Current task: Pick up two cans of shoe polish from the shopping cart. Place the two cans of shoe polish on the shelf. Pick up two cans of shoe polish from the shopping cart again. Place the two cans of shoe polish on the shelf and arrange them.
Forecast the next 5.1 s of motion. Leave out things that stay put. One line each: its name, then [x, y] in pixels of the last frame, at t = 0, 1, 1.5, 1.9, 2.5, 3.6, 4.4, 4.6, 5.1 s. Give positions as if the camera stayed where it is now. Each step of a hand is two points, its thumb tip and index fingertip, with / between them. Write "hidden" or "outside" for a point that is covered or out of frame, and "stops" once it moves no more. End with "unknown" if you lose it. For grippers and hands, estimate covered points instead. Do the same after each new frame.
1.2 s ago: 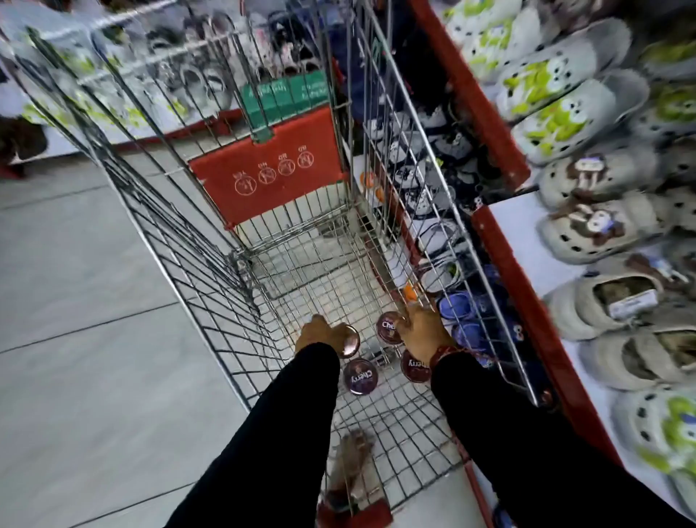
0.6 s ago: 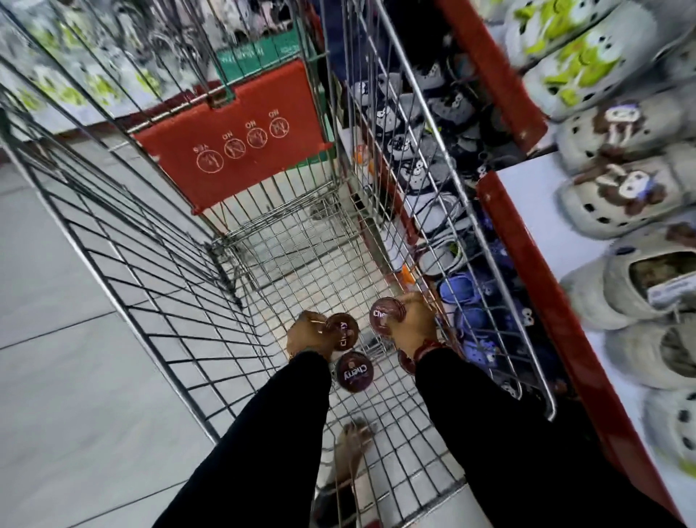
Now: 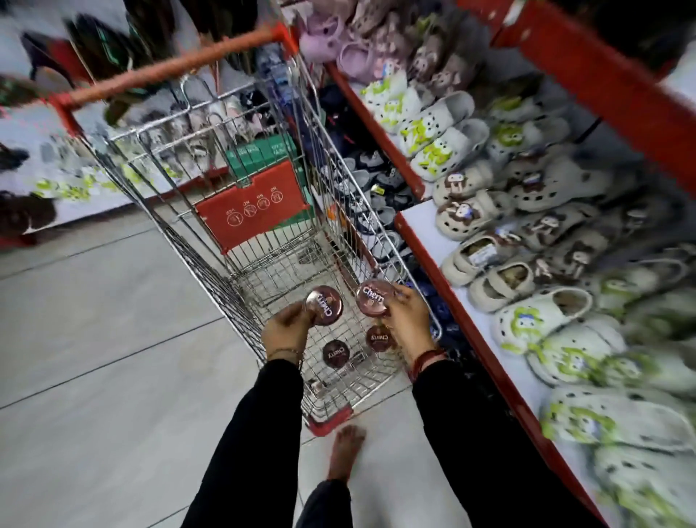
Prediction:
round maroon Cherry shoe polish tin: [324, 306] outside outside outside outside stops
round maroon Cherry shoe polish tin: [375, 297] outside outside outside stops
round maroon Cherry shoe polish tin: [336, 354] hidden hidden hidden hidden [336, 353] [334, 355] [333, 340] [404, 312]
round maroon Cherry shoe polish tin: [380, 339] hidden hidden hidden hidden [376, 338] [370, 336] [371, 321] [485, 322]
left hand: [314, 310]/[305, 308] outside outside outside outside [336, 338]/[318, 342] [333, 341]/[326, 347] [330, 339]/[326, 344] [407, 328]/[402, 318]
right hand: [386, 301]/[389, 289] outside outside outside outside [378, 333]/[384, 331] [371, 327]/[379, 324] [381, 320]/[378, 312] [530, 351]/[525, 338]

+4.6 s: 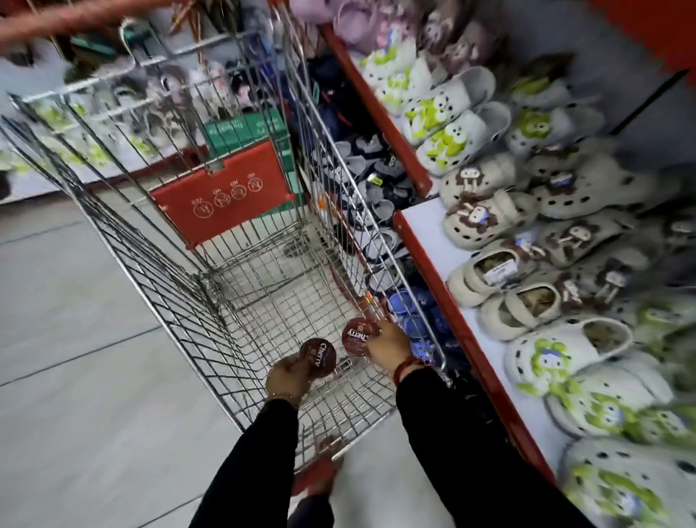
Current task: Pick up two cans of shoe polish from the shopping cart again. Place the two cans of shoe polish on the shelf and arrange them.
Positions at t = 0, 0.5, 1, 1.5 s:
round maroon Cherry shoe polish tin: [316, 357] [418, 383] hidden hidden
round maroon Cherry shoe polish tin: [361, 336] [542, 411] hidden hidden
left hand: [311, 362]/[307, 365] [410, 392]/[404, 375] unknown
right hand: [372, 342]/[370, 330] [581, 436]/[578, 420] unknown

